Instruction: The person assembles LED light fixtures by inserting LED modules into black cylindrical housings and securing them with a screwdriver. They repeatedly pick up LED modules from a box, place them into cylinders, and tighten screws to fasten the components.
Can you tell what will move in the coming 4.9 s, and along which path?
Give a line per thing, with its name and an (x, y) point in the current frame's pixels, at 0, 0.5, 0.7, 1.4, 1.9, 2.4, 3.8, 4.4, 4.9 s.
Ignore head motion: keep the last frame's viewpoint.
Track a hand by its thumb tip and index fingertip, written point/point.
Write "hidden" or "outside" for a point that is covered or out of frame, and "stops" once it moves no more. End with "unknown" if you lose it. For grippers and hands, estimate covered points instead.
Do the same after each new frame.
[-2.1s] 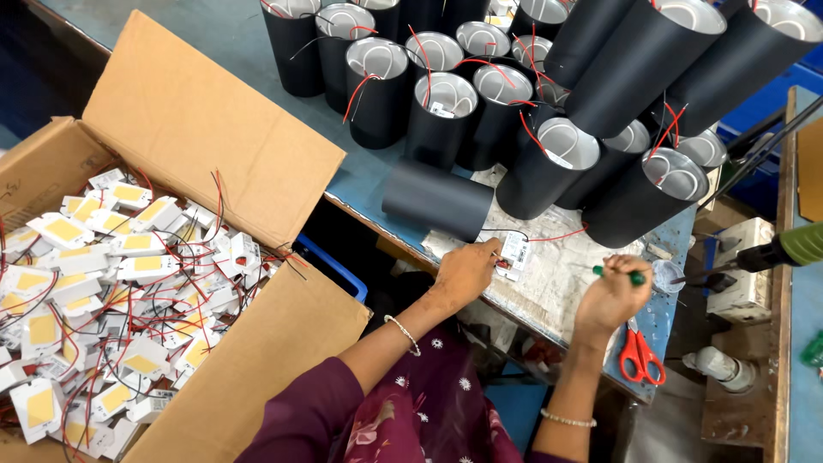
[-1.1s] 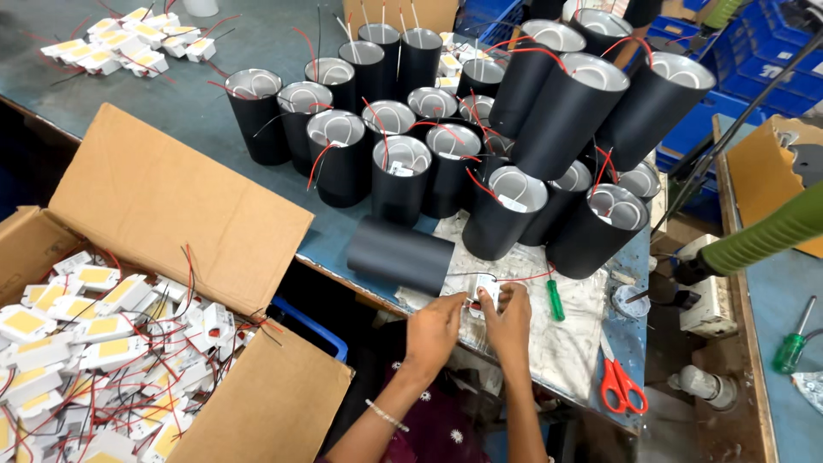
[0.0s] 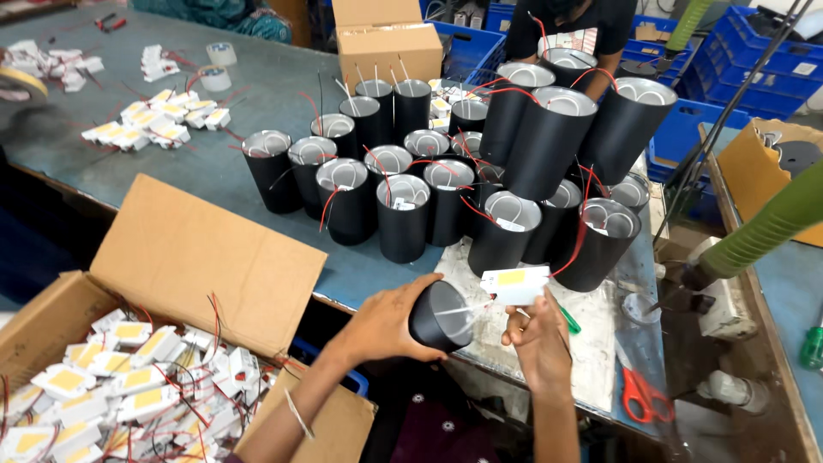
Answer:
black cylindrical housing: (437, 316) (477, 302) (476, 310) (485, 305) stops
white LED module with wires: (516, 284) (532, 316) (530, 315) (516, 325) (516, 329) (511, 332) (518, 329) (509, 333) (511, 335)
yellow adhesive backing strip: (511, 277) (528, 317) (527, 316) (511, 328) (510, 333) (506, 337) (509, 330) (487, 332) (446, 316)
left hand: (441, 361)/(437, 274) (499, 331)/(456, 278) (480, 317)/(470, 299) (513, 323)/(510, 311) (503, 320)/(508, 311) (493, 346)/(495, 340) (471, 325)/(466, 323) (483, 339)/(476, 341) (439, 323)/(430, 329)
right hand: (543, 303)/(525, 285) (560, 309)/(535, 288) (558, 310)/(523, 284) (545, 318)/(519, 295) (543, 319)/(518, 302) (540, 318)/(502, 297) (545, 318)/(514, 294) stops

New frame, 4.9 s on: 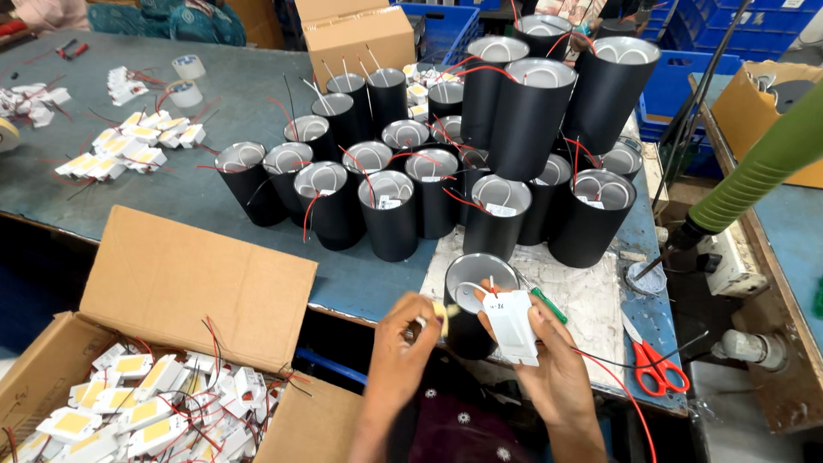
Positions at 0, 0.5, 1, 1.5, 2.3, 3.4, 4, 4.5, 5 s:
black cylindrical housing: (477, 306) (477, 306) (477, 306) (477, 306) (477, 306) (468, 320) (466, 318) (469, 306) (266, 244)
white LED module with wires: (511, 327) (513, 326) (517, 320) (513, 279) (504, 276) (463, 310) (457, 322) (469, 297) (271, 237)
left hand: (436, 323)/(428, 330) (401, 316)/(397, 321) (413, 306)/(400, 295) (402, 287)/(403, 274) (464, 275)/(454, 273) (504, 361)/(445, 287) (499, 359)/(443, 290) (503, 346)/(442, 279) (314, 240)/(235, 245)
right hand: (539, 308)/(505, 288) (539, 307)/(505, 289) (540, 302)/(504, 286) (530, 264)/(501, 254) (497, 283)/(516, 260) (472, 321)/(474, 302) (481, 337)/(476, 324) (467, 312)/(466, 292) (504, 314)/(506, 313)

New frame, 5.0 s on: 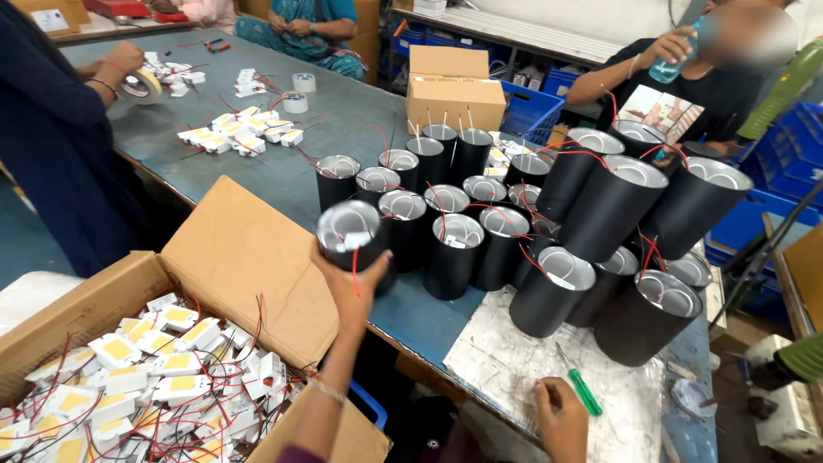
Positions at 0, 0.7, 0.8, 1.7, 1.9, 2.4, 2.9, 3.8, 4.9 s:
black cylindrical housing: (354, 244) (341, 213) (339, 211) (346, 211) stops
white LED module with wires: (352, 239) (341, 203) (336, 200) hidden hidden hidden hidden hidden hidden
black cylindrical housing: (426, 161) (426, 161) (426, 161) (426, 161) (437, 154) (487, 105) (483, 377) (453, 315) (445, 305)
left hand: (388, 254)/(320, 237) (364, 220)/(314, 199) (361, 218)/(312, 194) (439, 177)/(431, 150) (429, 154)/(431, 154) (463, 92)/(467, 79) (458, 378)/(471, 375) (423, 335)/(472, 302) (190, 399)/(191, 369)
right hand: (539, 384)/(541, 384) (530, 380)/(535, 383) (531, 381)/(535, 383) (528, 372)/(534, 372) (537, 369)/(543, 369) (535, 376)/(542, 380) (484, 418)/(512, 359) (513, 370)/(516, 349) (526, 364)/(524, 363)

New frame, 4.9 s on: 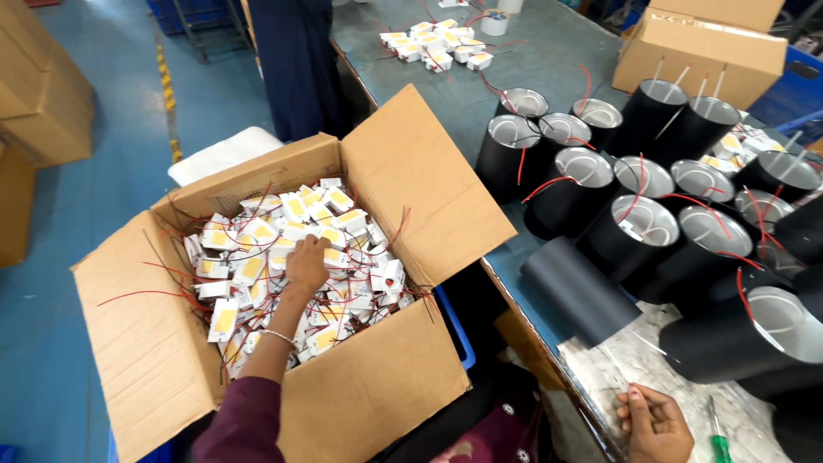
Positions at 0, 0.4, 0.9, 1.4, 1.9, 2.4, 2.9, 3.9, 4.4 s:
green-handled screwdriver: (719, 445) (719, 445) (719, 445) (719, 445) (719, 445) (719, 445) (713, 444) (712, 439) (701, 435)
white LED module with wires: hidden (338, 257) (534, 342) (631, 365) (651, 409) (672, 423) (639, 393) (638, 384) (638, 386)
left hand: (320, 268)/(327, 245) (340, 273)/(326, 252) (513, 341)/(534, 355) (619, 372)/(623, 382) (621, 375)/(622, 402) (619, 381)/(627, 373) (616, 383)/(614, 375) (621, 390)/(619, 387) (621, 390)/(617, 385)
right hand: (635, 391)/(633, 389) (628, 394)/(626, 389) (627, 398)/(624, 393) (622, 401)/(651, 383) (643, 427)/(673, 399) (643, 416)/(679, 434) (685, 424)/(716, 434) (759, 436)/(718, 455) (750, 425)/(706, 447)

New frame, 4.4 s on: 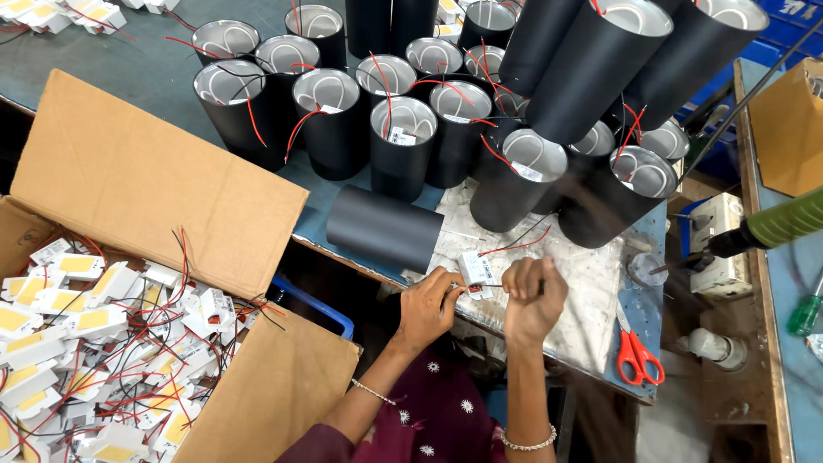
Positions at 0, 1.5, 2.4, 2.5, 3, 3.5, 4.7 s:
green-handled screwdriver: (530, 286) (507, 285) (508, 275) (511, 273) (504, 274) (503, 274) (531, 252)
right hand: (554, 257)/(536, 294) (538, 255)/(523, 294) (535, 239)/(522, 276) (554, 243)/(535, 280) (541, 244)/(525, 279) (532, 246)/(519, 281) (511, 227)/(511, 249)

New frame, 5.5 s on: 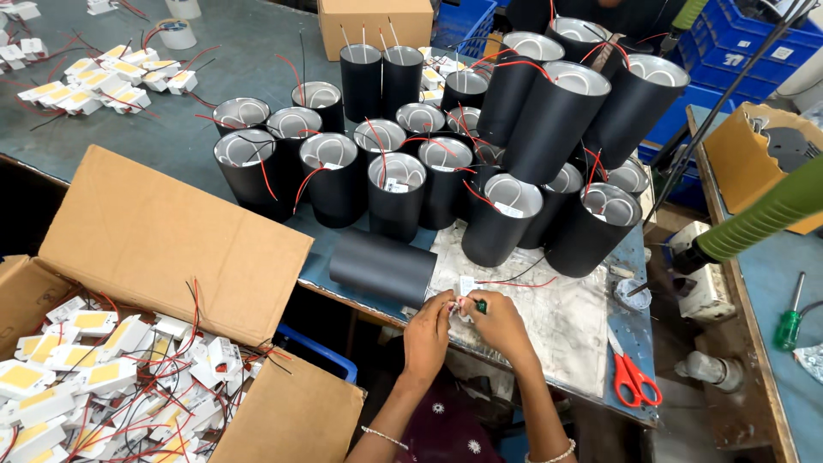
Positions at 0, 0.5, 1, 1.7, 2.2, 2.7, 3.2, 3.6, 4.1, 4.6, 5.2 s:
green-handled screwdriver: (480, 306) (516, 283) (493, 288) (486, 288) (483, 294) (535, 304) (572, 310) (538, 304) (549, 301) stops
black cylindrical housing: (382, 268) (382, 268) (382, 268) (382, 268) (382, 268) (382, 268) (382, 268) (384, 281) (374, 300) (462, 281) (474, 272)
white LED module with wires: (467, 293) (470, 296) (468, 297) (467, 296) (463, 298) (468, 301) (471, 300) (471, 300) (463, 280) (521, 254) (512, 301)
left hand: (448, 306)/(451, 294) (452, 307)/(448, 302) (451, 307)/(448, 302) (450, 307)/(449, 303) (454, 311)/(451, 310) (455, 310)/(451, 307) (422, 266)/(418, 254) (407, 301)/(409, 249) (400, 343)/(418, 267) (494, 305)/(438, 255) (477, 302)/(459, 279)
right hand: (462, 301)/(462, 310) (545, 256)/(521, 287) (510, 257)/(502, 295) (484, 265)/(490, 301) (487, 264)/(493, 299) (568, 286)/(559, 307) (573, 299)/(572, 303) (527, 311)/(538, 300) (453, 290)/(472, 272) (516, 283)/(522, 236) (534, 299)/(493, 274)

